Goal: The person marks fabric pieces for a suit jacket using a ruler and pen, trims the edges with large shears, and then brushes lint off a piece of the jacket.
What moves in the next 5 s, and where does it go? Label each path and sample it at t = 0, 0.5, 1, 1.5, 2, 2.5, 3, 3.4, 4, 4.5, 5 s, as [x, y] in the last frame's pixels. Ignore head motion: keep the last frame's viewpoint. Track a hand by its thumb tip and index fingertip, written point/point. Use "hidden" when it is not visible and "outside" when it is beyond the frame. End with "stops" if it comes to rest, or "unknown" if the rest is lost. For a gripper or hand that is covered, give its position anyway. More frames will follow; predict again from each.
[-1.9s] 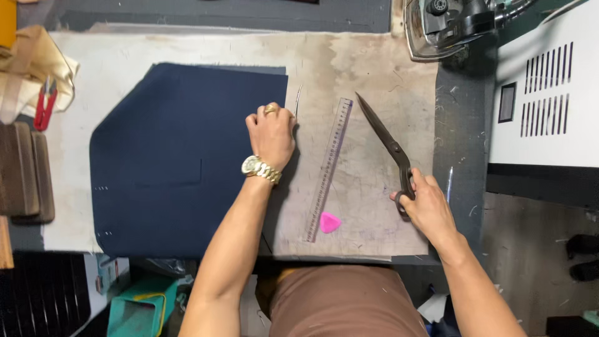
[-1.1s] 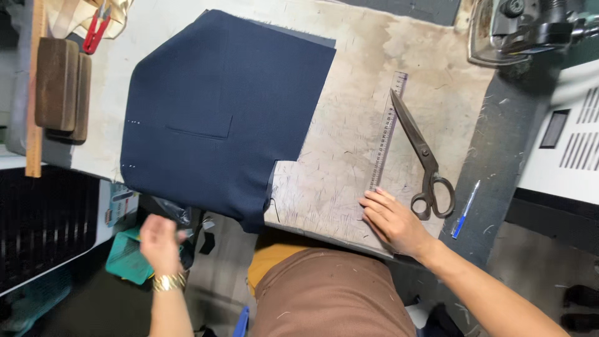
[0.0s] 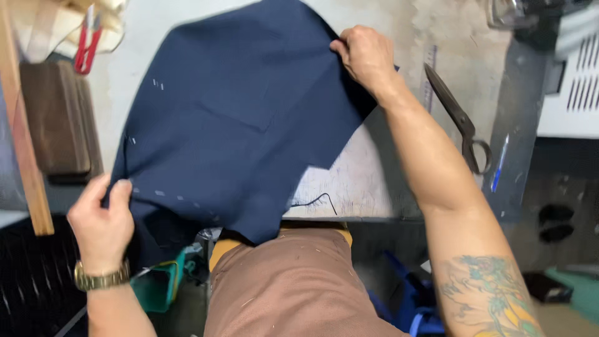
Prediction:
navy jacket panel with gray lining: [243, 122] [267, 87] [236, 112] [236, 112] [236, 112] [279, 73] [291, 34] [252, 52] [246, 45] [225, 71] [225, 71]
large tailor's shears: [464, 123] [464, 123] [460, 121] [455, 138] [464, 84] [485, 89] [485, 89] [485, 89] [467, 74] [427, 115] [340, 121]
left hand: [123, 183]/[121, 173] [134, 77]/[133, 62] [263, 165]/[266, 153] [278, 169]/[273, 156] [251, 94]/[247, 79] outside outside [103, 21]/outside [158, 14]/[150, 16] [301, 121]/[296, 109] [293, 98]/[296, 101]
right hand: [332, 43]/[346, 49] [394, 76]/[406, 72] [464, 164]/[462, 154] [454, 173]/[463, 181] [457, 131]/[468, 112] [392, 79]/[395, 83] [530, 255]/[516, 187] [299, 224]/[299, 209] [466, 128]/[466, 116] [435, 161]/[421, 163] [377, 165]/[387, 178]

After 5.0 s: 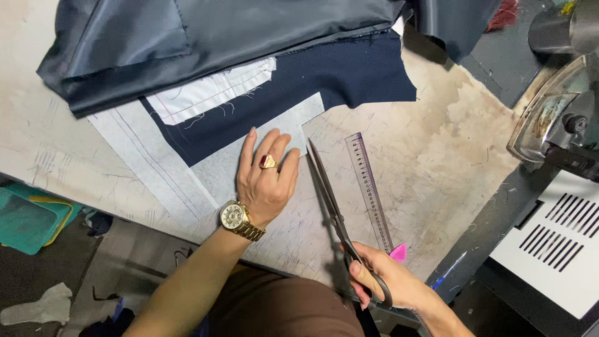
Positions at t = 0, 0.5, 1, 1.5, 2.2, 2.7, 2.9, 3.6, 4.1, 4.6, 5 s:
large tailor's shears: [336, 217] [318, 206] [317, 207] [314, 206] [314, 206] [314, 206] [313, 206] [312, 206] [415, 210] [329, 221] [323, 212]
left hand: [294, 151]/[296, 152] [282, 150]/[291, 158] [282, 153]/[290, 157] [279, 152]/[290, 157] [281, 152]/[290, 156] [281, 152]/[289, 157] [282, 153]/[290, 156] [284, 153]/[291, 156] [297, 154]/[295, 155] [291, 156]/[293, 145] [286, 147]/[294, 156]
right hand: [349, 266]/[351, 276] [321, 256]/[321, 246] [317, 255]/[320, 243] [315, 255]/[316, 247] [315, 256]/[318, 244] [315, 258]/[318, 246] [313, 258]/[318, 250] [315, 259]/[315, 253] [398, 249]/[397, 248] [345, 268]/[330, 265] [327, 261]/[329, 262]

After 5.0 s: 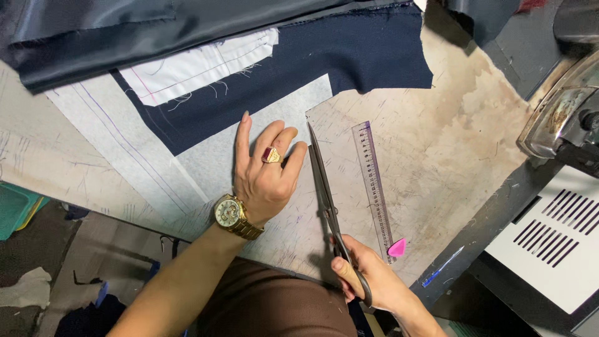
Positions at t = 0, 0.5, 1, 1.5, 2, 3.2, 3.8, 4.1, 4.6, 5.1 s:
navy jacket panel with gray lining: [225, 45] [225, 45] [225, 45] [225, 45] [225, 45] [225, 45] [225, 45] [225, 45] [223, 4] [334, 72]
large tailor's shears: [331, 212] [327, 207] [325, 208] [334, 208] [477, 194] stops
clear plastic ruler: [375, 192] [375, 192] [375, 192] [375, 192] [375, 192] [375, 192] [415, 219] [388, 264] stops
left hand: [294, 138]/[301, 147] [293, 143]/[301, 145] [295, 145]/[301, 145] [301, 142]/[305, 143] [330, 220]/[335, 196] [177, 179]/[197, 153] [125, 155]/[129, 120] [35, 127]/outside [113, 77]/[70, 7] outside
right hand: [331, 260]/[331, 260] [321, 258]/[321, 251] [319, 259]/[319, 251] [326, 256]/[321, 249] [446, 224]/[459, 236] [243, 208]/[259, 199] [355, 161]/[369, 157] [402, 95]/[418, 88] [400, 33]/[401, 55] [405, 150]/[393, 178]

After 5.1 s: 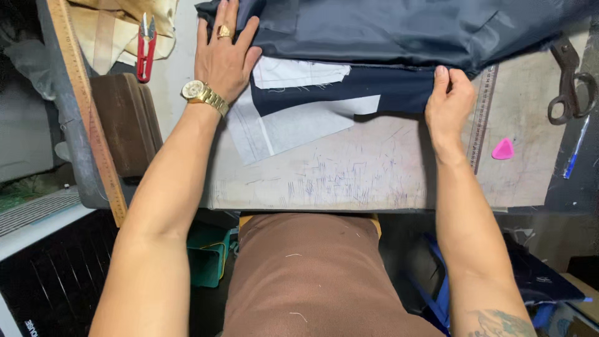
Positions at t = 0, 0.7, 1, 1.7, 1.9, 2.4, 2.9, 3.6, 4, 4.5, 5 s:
navy jacket panel with gray lining: [351, 51] [339, 86] [343, 94] [348, 108] stops
clear plastic ruler: [481, 117] [481, 117] [481, 117] [481, 117] [481, 117] [513, 168] [565, 219] [482, 197] [362, 212] [366, 184] [368, 158]
blue ballpoint pen: [577, 150] [577, 150] [577, 150] [577, 150] [577, 150] [577, 150] [577, 150] [565, 150] [463, 183] [394, 166] [362, 173]
left hand: [259, 46]/[256, 18] [225, 164]/[205, 144] [208, 148]/[206, 138] [225, 139]/[209, 111] [234, 149]/[222, 121] [299, 163]/[306, 147] [397, 199]/[403, 194] [377, 218]/[356, 220] [314, 235]/[311, 232] [332, 197]/[336, 168] [331, 198]/[338, 165]
right hand: [443, 68]/[447, 94] [423, 114]/[425, 125] [426, 126]/[450, 122] [363, 140]/[373, 132] [366, 159]/[375, 153] [448, 175]/[459, 171] [456, 206]/[456, 207] [565, 154]/[573, 136] [456, 168]/[456, 163] [378, 160]/[385, 155] [352, 170]/[350, 162]

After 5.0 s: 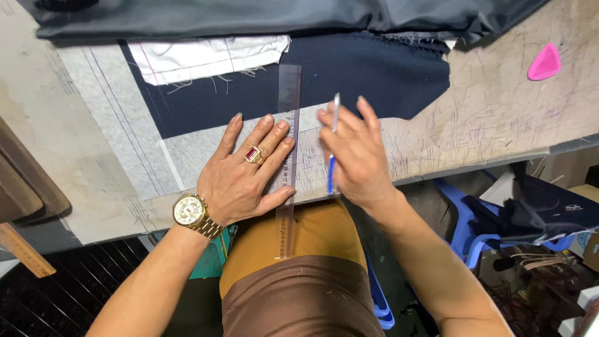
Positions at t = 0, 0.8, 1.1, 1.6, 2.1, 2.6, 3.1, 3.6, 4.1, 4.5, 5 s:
clear plastic ruler: [287, 164] [284, 155] [282, 154] [278, 157] [246, 192] [278, 225] [315, 224] [312, 225] [313, 222] stops
blue ballpoint pen: [333, 143] [341, 151] [320, 171] [332, 137] [386, 169] [411, 76] [372, 84] [374, 75] [364, 80] [364, 79] [355, 88]
left hand: [295, 188]/[295, 139] [297, 184]/[293, 136] [295, 184]/[291, 136] [294, 185]/[290, 136] [273, 156]/[251, 150] [298, 205]/[280, 198] [326, 182]/[308, 166] [321, 179]/[305, 163] stops
right hand: [317, 143]/[312, 131] [317, 142]/[317, 134] [302, 155]/[302, 150] [307, 128]/[306, 117] [356, 166]/[354, 157] [374, 94]/[370, 87] [341, 103]/[342, 108] [341, 93]/[342, 99] [332, 97]/[335, 104] [331, 96]/[332, 104] [323, 107]/[323, 113]

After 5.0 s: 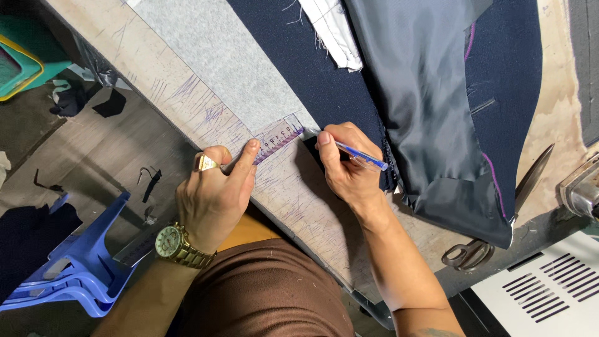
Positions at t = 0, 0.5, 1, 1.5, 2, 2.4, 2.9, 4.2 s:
blue ballpoint pen: [347, 149] [348, 146] [364, 149] [351, 142] [357, 138] [361, 134] [360, 147] [350, 145]
right hand: [322, 132]/[316, 135] [324, 129]/[316, 135] [342, 133]/[332, 138] [328, 125]/[321, 132] [336, 121]/[327, 128] [339, 121]/[330, 127] [338, 131]/[330, 138] [325, 129]/[318, 136]

